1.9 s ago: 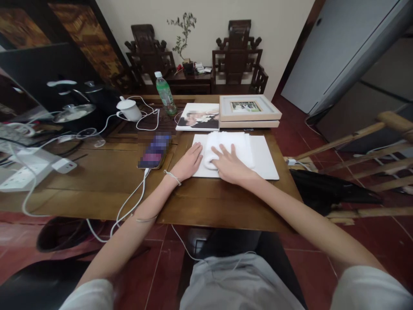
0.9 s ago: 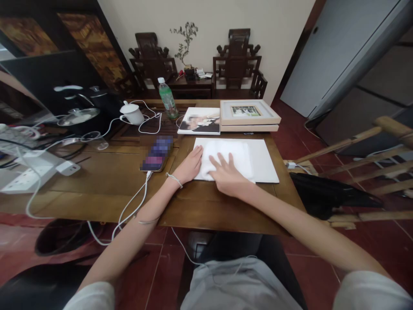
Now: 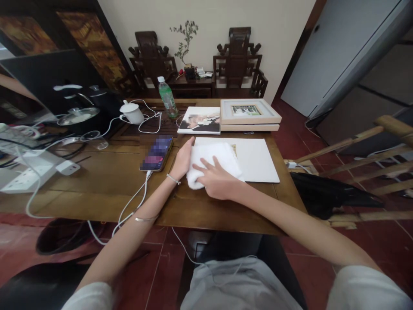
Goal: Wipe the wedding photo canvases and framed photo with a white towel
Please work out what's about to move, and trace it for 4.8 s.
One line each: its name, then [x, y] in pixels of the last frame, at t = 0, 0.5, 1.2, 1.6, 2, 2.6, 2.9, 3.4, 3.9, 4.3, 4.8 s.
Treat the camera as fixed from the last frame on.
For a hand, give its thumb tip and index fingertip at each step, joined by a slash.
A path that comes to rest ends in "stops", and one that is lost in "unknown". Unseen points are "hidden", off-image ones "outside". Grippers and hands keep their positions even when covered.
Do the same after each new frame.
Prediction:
white folded towel: [215, 164] [230, 143] [254, 137] [274, 174] [261, 144] [279, 175] [263, 153] [267, 151] [267, 161] [262, 145] [269, 173]
left hand: [189, 141]/[195, 137] [204, 159]/[205, 148] stops
right hand: [207, 182]/[197, 182] [220, 152]/[213, 151] [248, 142]/[240, 140] [276, 193]/[262, 195] [261, 154]/[252, 155] [285, 193]/[274, 196] [269, 164]/[262, 167] [269, 164]/[259, 164] [274, 173]/[263, 175] [262, 157]/[253, 158] [282, 187]/[272, 192]

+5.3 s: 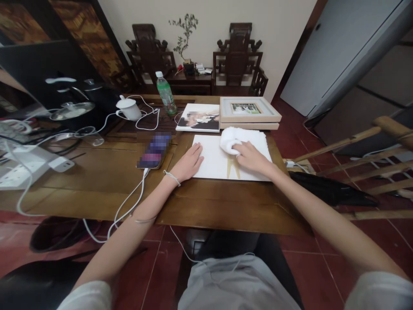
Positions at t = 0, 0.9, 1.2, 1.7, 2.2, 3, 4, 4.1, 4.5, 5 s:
white folded towel: [245, 143] [235, 144] [239, 173] [234, 146] [237, 168] [228, 150] [227, 167] [230, 177] [227, 144] [224, 167]
left hand: [203, 158]/[205, 148] [203, 158]/[203, 148] [203, 158]/[204, 148] [203, 158]/[203, 148] [203, 158]/[204, 148] [201, 157]/[204, 147] [201, 158]/[206, 148] [201, 158]/[205, 147] [202, 156]/[204, 146] [202, 147]/[204, 143]
right hand: [241, 155]/[230, 155] [232, 156]/[219, 154] [236, 192]/[221, 191] [229, 156]/[219, 156] [235, 188]/[220, 186] [223, 163]/[212, 162] [219, 185]/[209, 186] [221, 196]/[211, 197] [218, 157]/[209, 154] [222, 183]/[212, 187]

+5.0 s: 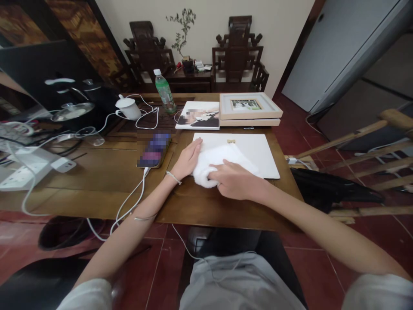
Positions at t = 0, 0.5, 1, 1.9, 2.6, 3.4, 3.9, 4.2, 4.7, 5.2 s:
white folded towel: [224, 164] [216, 134] [257, 131] [259, 138] [272, 162] [279, 176] [261, 136] [265, 145] [268, 158] [242, 155]
left hand: [201, 145]/[204, 140] [204, 155]/[207, 146] stops
right hand: [222, 181]/[213, 185] [202, 138]/[198, 137] [246, 133]/[242, 132] [254, 152]/[242, 147] [265, 173]/[255, 172] [276, 193]/[262, 192] [255, 140]/[252, 143] [259, 153]/[255, 155] [262, 168]/[256, 170] [232, 168]/[223, 164]

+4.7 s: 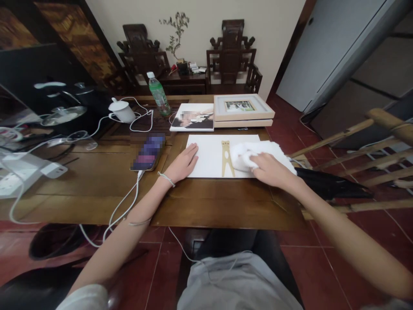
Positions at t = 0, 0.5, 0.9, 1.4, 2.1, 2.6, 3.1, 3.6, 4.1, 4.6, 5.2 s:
white folded towel: [261, 158] [236, 156] [235, 160] [234, 159] [221, 139] [225, 174] [218, 146] [226, 157] [208, 135] [262, 145] [256, 141]
left hand: [198, 157]/[200, 148] [198, 157]/[200, 148] [199, 157]/[200, 148] [198, 156]/[201, 148] [199, 156]/[202, 146] [197, 157]/[200, 147] [193, 148]/[198, 141] [198, 154]/[200, 146] [198, 157]/[202, 149] stops
right hand: [256, 168]/[250, 170] [226, 168]/[218, 165] [225, 173]/[216, 170] [222, 172]/[213, 168] [208, 148]/[202, 144] [210, 191]/[204, 191] [204, 152]/[198, 149] [214, 168]/[208, 168] [191, 139]/[191, 138] [256, 153]/[251, 154] [250, 149]/[246, 151]

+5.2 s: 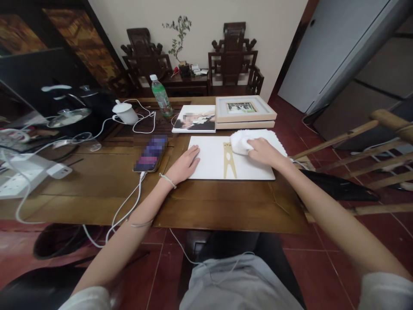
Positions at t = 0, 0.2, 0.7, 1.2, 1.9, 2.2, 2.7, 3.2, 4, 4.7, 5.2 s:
white folded towel: [257, 143] [254, 138] [271, 174] [256, 137] [263, 157] [255, 136] [274, 179] [248, 139] [235, 157] [238, 178] [225, 144]
right hand: [252, 150]/[248, 152] [249, 144]/[244, 146] [269, 191]/[258, 193] [250, 142]/[246, 145] [260, 165]/[257, 167] [250, 139]/[246, 140] [273, 196]/[261, 198] [241, 141]/[236, 141] [227, 166]/[221, 166] [227, 197]/[218, 198] [213, 151]/[207, 150]

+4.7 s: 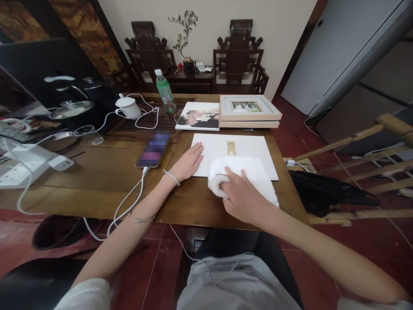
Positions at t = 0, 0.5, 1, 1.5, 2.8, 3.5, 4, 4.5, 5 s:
white folded towel: [241, 177] [229, 143] [232, 172] [222, 145] [249, 135] [272, 160] [266, 152] [264, 153] [239, 158]
left hand: [203, 156]/[205, 147] [203, 156]/[206, 146] [202, 156]/[205, 147] [198, 145]/[201, 140] [202, 157]/[205, 149] stops
right hand: [230, 196]/[220, 197] [216, 149]/[210, 148] [221, 188]/[213, 188] [209, 154]/[203, 153] [236, 134]/[232, 133] [267, 170]/[260, 172] [258, 163]/[251, 163] [260, 161]/[257, 165] [233, 171]/[224, 170]

